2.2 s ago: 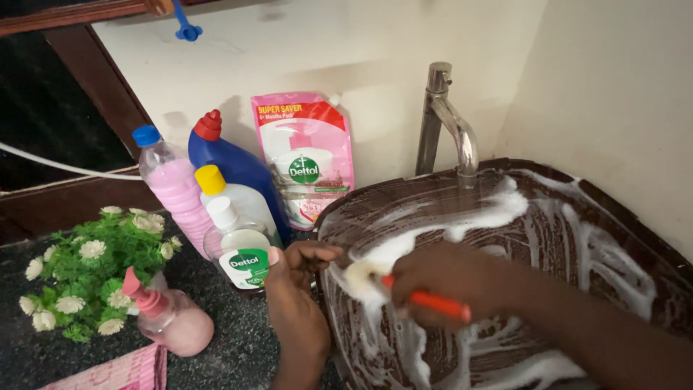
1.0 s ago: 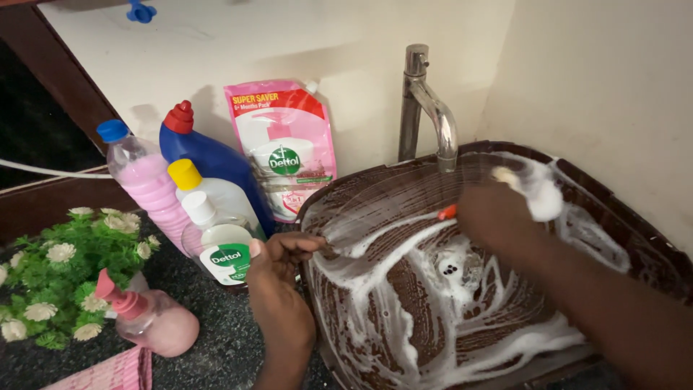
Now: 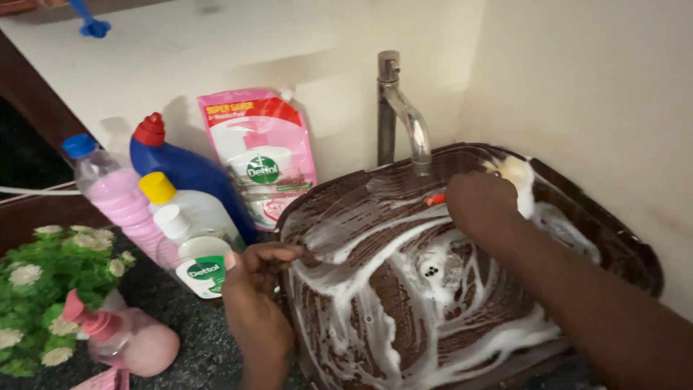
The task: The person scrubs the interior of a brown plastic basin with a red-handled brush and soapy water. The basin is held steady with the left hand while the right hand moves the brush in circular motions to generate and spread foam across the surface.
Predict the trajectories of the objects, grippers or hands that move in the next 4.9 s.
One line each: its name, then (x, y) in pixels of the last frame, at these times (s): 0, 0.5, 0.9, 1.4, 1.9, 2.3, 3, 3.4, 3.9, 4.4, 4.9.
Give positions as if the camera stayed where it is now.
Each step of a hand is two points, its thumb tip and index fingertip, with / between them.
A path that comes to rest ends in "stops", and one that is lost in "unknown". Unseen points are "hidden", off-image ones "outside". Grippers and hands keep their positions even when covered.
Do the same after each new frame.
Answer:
red-handled brush: (479, 187) (521, 221) (567, 253) (507, 187) (614, 244) (431, 351) (458, 208) (460, 306) (454, 194) (378, 286) (419, 287)
right hand: (463, 200)/(463, 204) (483, 221)/(489, 217) (536, 225)/(558, 253) (511, 196)/(518, 189) (589, 239)/(604, 242) (440, 373)/(431, 355) (447, 214)/(449, 215) (447, 293)/(452, 302) (452, 192)/(446, 190) (375, 272)/(371, 277) (424, 291)/(407, 291)

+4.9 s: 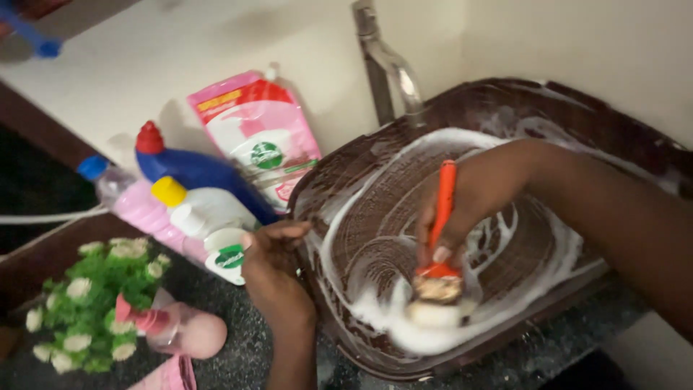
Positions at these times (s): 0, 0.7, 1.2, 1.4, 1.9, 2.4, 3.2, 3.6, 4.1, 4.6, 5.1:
red-handled brush: (439, 251) (399, 229) (410, 256) (377, 234) (377, 232) (377, 246) (351, 246) (369, 236) (466, 157) (449, 202) (442, 172)
right hand: (443, 254)/(427, 257) (396, 247)/(394, 251) (403, 269)/(404, 272) (383, 243)/(376, 244) (382, 248)/(375, 246) (378, 262)/(370, 255) (371, 257)/(351, 247) (378, 255)/(373, 245) (459, 185)/(466, 174) (440, 229)/(451, 219) (442, 188)/(436, 173)

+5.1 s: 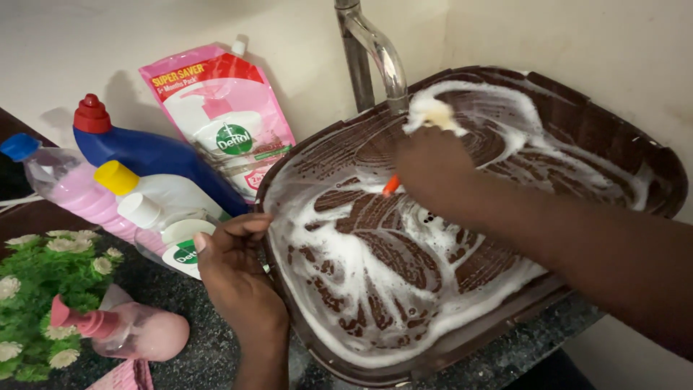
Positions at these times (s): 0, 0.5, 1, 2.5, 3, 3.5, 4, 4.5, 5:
red-handled brush: (414, 152) (436, 123) (405, 154) (326, 215) (333, 207) (340, 210) (353, 233) (375, 263) (373, 197)
right hand: (414, 168)/(408, 153) (432, 145)/(436, 133) (409, 176)/(408, 159) (337, 235)/(317, 222) (338, 218)/(325, 213) (345, 214)/(330, 213) (360, 232)/(345, 236) (387, 259)/(373, 267) (377, 210)/(368, 202)

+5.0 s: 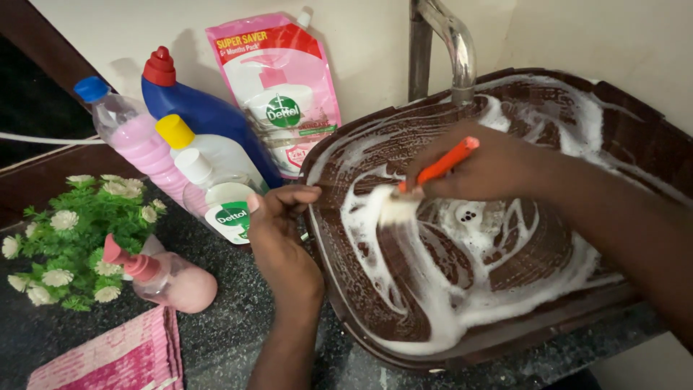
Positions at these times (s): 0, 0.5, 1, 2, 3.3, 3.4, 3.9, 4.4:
red-handled brush: (418, 182) (450, 207) (437, 150) (412, 231) (547, 247) (606, 220) (623, 200) (664, 162)
right hand: (421, 196)/(410, 187) (437, 212)/(441, 218) (432, 166)/(433, 162) (422, 251)/(402, 246) (556, 253)/(549, 261) (577, 228)/(588, 241) (603, 208)/(616, 214) (648, 174)/(663, 170)

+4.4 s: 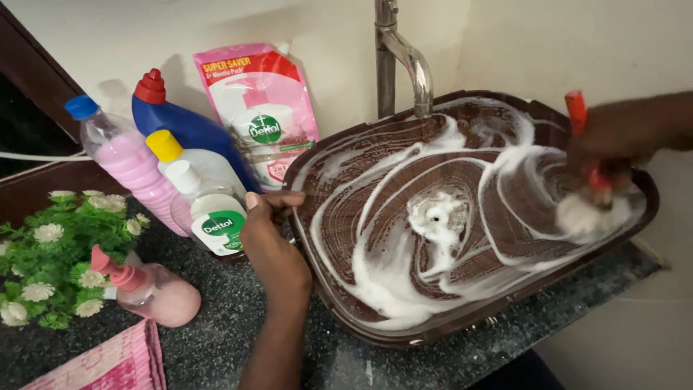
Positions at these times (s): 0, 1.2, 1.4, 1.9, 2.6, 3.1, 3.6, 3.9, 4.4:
red-handled brush: (591, 168) (521, 148) (474, 131) (471, 135) (420, 143) (371, 182) (345, 196) (359, 176) (373, 198)
right hand: (580, 179)/(591, 175) (496, 148)/(498, 153) (477, 131)/(475, 136) (458, 145)/(452, 147) (413, 155)/(411, 154) (371, 198)/(363, 193) (350, 206)/(338, 194) (360, 191)/(353, 185) (363, 204)/(361, 210)

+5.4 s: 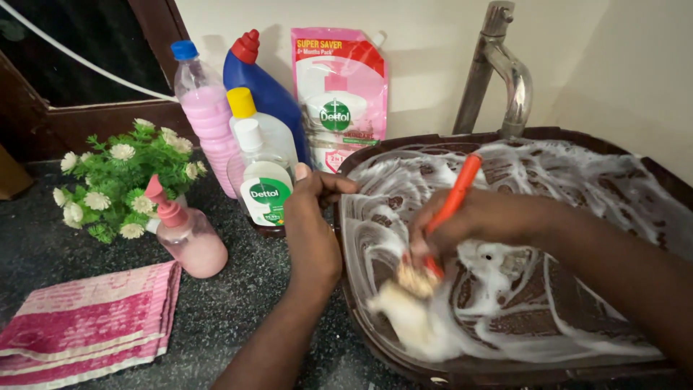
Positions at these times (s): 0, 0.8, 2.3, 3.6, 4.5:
red-handled brush: (430, 251) (447, 214) (546, 209) (512, 177) (516, 183)
right hand: (418, 250)/(417, 262) (437, 233)/(436, 236) (523, 221)/(533, 230) (506, 195)/(502, 183) (520, 206)/(514, 191)

